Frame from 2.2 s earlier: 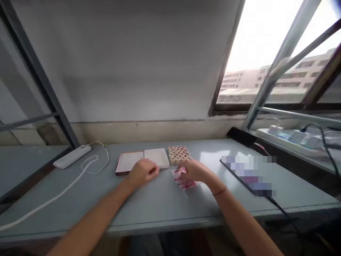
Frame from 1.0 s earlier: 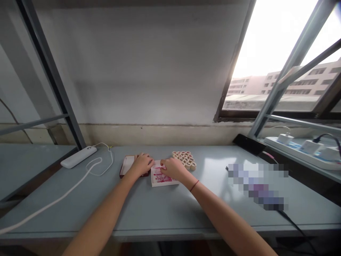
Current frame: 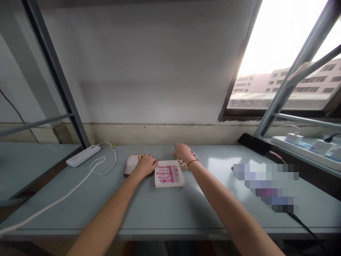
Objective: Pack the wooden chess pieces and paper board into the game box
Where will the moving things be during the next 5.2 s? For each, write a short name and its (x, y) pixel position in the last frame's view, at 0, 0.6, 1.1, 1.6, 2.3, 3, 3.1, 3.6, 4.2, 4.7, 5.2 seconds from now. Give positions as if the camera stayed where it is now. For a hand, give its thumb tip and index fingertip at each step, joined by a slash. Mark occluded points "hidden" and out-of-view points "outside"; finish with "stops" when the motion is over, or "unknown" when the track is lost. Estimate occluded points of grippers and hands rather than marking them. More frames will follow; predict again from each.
round wooden chess piece: hidden (161, 154) (159, 165) hidden hidden hidden hidden hidden hidden hidden hidden
round wooden chess piece: hidden hidden (170, 154) (163, 166) hidden hidden hidden hidden hidden hidden hidden
round wooden chess piece: hidden hidden hidden hidden hidden (169, 155) (164, 156) (170, 157) (166, 165) hidden hidden
left hand: (157, 161)/(157, 164) (165, 158)/(165, 149) (159, 168)/(161, 166) (154, 162)/(158, 160) (159, 168)/(162, 163) (166, 162)/(165, 150) (166, 161)/(167, 152) (164, 168)/(164, 168) (161, 167)/(163, 160) (164, 167)/(166, 164) (168, 168)/(165, 164)
right hand: (176, 153)/(176, 151) (163, 152)/(163, 153) (169, 155)/(169, 153) (162, 168)/(159, 162) (182, 152)/(181, 151) (168, 152)/(168, 149) (165, 156)/(165, 154) (170, 159)/(169, 156) (167, 168)/(166, 166) (186, 150)/(185, 147) (187, 155)/(186, 154)

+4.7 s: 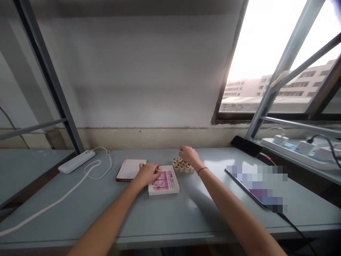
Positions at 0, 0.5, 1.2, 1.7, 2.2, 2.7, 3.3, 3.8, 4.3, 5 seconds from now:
round wooden chess piece: hidden hidden hidden hidden hidden hidden (168, 162) (177, 158) (170, 171) (170, 172)
left hand: (160, 171)/(162, 168) (163, 172)/(161, 168) (166, 167)/(168, 160) (163, 171)/(163, 166) (163, 174)/(164, 171) (166, 176)/(167, 169) (170, 168)/(170, 159) (171, 173)/(171, 172) (163, 175)/(165, 167) unknown
right hand: (181, 153)/(180, 151) (183, 158)/(182, 157) (165, 161)/(166, 161) (169, 170)/(167, 169) (169, 170)/(167, 169) (186, 157)/(189, 157) (169, 163)/(172, 169) (176, 159)/(176, 161) (172, 174)/(170, 172) (173, 162)/(172, 160)

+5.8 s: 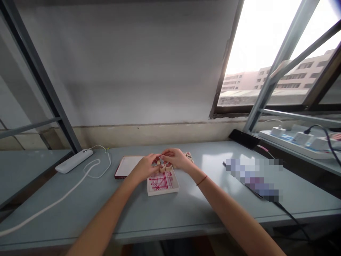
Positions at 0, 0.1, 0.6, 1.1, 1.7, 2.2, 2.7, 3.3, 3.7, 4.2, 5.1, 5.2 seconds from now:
round wooden chess piece: (161, 158) (165, 157) (160, 171) (156, 175) hidden hidden hidden hidden hidden hidden hidden hidden
round wooden chess piece: hidden hidden hidden hidden hidden hidden (160, 160) (162, 170) (158, 175) hidden hidden hidden
round wooden chess piece: hidden hidden hidden hidden hidden hidden hidden hidden hidden hidden (177, 152) (170, 154)
left hand: (160, 165)/(163, 158) (160, 170)/(162, 166) (153, 170)/(154, 170) (149, 167)/(151, 167) (152, 167)/(153, 165) (155, 168)/(154, 166) (162, 166)/(163, 157) (157, 177)/(156, 176) (155, 180)/(158, 167) (161, 177)/(163, 165) (166, 173)/(164, 156) (167, 168)/(164, 153)
right hand: (161, 157)/(162, 157) (163, 156)/(164, 156) (164, 173)/(158, 170) (160, 179)/(157, 175) (169, 158)/(168, 156) (178, 157)/(176, 154) (160, 159)/(161, 159) (166, 173)/(161, 170) (163, 176)/(160, 175) (175, 156)/(174, 155) (174, 150)/(176, 146) (168, 150)/(169, 148)

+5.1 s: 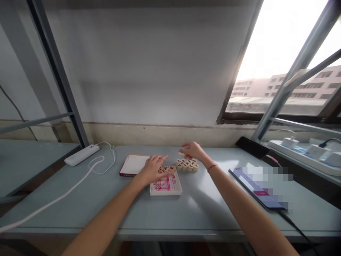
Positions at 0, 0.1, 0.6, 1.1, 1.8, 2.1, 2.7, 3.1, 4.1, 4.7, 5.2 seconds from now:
round wooden chess piece: (182, 154) (175, 156) (175, 157) (173, 168) (174, 166) hidden hidden hidden hidden hidden hidden
round wooden chess piece: hidden hidden hidden hidden hidden hidden (192, 151) (168, 160) (179, 158) (176, 163) (174, 172)
left hand: (170, 174)/(169, 157) (171, 169)/(169, 154) (171, 169)/(171, 164) (168, 183)/(166, 175) (169, 179)/(169, 170) (169, 178)/(172, 171) (171, 178)/(173, 166) (171, 167)/(171, 157) (174, 178)/(174, 175) (173, 178)/(172, 170) (173, 178)/(171, 169)
right hand: (179, 152)/(181, 148) (174, 152)/(174, 150) (174, 158)/(173, 156) (176, 173)/(172, 168) (176, 165)/(174, 165) (191, 155)/(192, 157) (192, 152)/(191, 153) (169, 161)/(169, 160) (179, 161)/(177, 157) (177, 167)/(173, 162) (176, 176)/(174, 175)

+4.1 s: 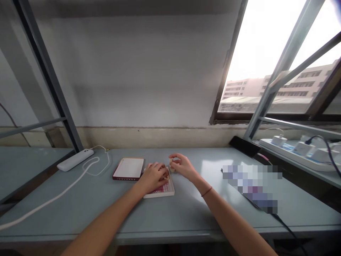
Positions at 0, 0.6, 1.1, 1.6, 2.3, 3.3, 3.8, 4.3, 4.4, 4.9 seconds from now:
round wooden chess piece: (172, 160) (168, 165) (166, 174) (166, 175) hidden hidden hidden hidden hidden hidden
round wooden chess piece: hidden hidden hidden hidden hidden (170, 162) (162, 168) (147, 183) (147, 185) (146, 187)
left hand: (167, 180)/(167, 177) (166, 180)/(165, 172) (166, 180)/(165, 171) (165, 180)/(165, 171) (163, 180)/(165, 169) (162, 180)/(165, 169) (159, 181)/(160, 165) (149, 166)/(152, 166) stops
right hand: (171, 163)/(170, 159) (170, 169)/(166, 164) (168, 177)/(167, 176) (169, 180)/(167, 176) (171, 164)/(170, 160) (169, 164)/(167, 160) (162, 171)/(161, 166) (150, 187)/(147, 180) (150, 189)/(145, 182) (149, 191)/(146, 187)

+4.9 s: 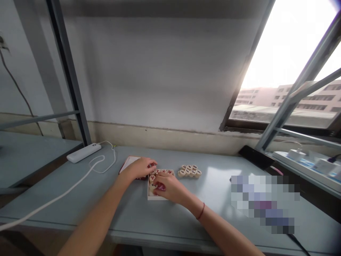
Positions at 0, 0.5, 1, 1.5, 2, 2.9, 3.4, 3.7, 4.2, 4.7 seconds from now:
round wooden chess piece: hidden hidden (183, 168) (166, 168) (166, 172) (160, 182) hidden hidden hidden hidden
left hand: (156, 167)/(158, 165) (156, 192)/(164, 170) (151, 189)/(164, 170) (167, 173)/(170, 166) (157, 186)/(159, 181) (154, 169)/(159, 170) (159, 191)/(166, 166) (163, 190)/(165, 166) (167, 187)/(164, 167) (167, 187)/(164, 166)
right hand: (156, 191)/(153, 187) (182, 165)/(182, 163) (183, 166)/(183, 164) (167, 169)/(167, 166) (169, 173)/(167, 170) (161, 187)/(158, 183) (194, 163)/(189, 162) (191, 167)/(188, 168) (187, 166)/(187, 165) (187, 168)/(187, 166)

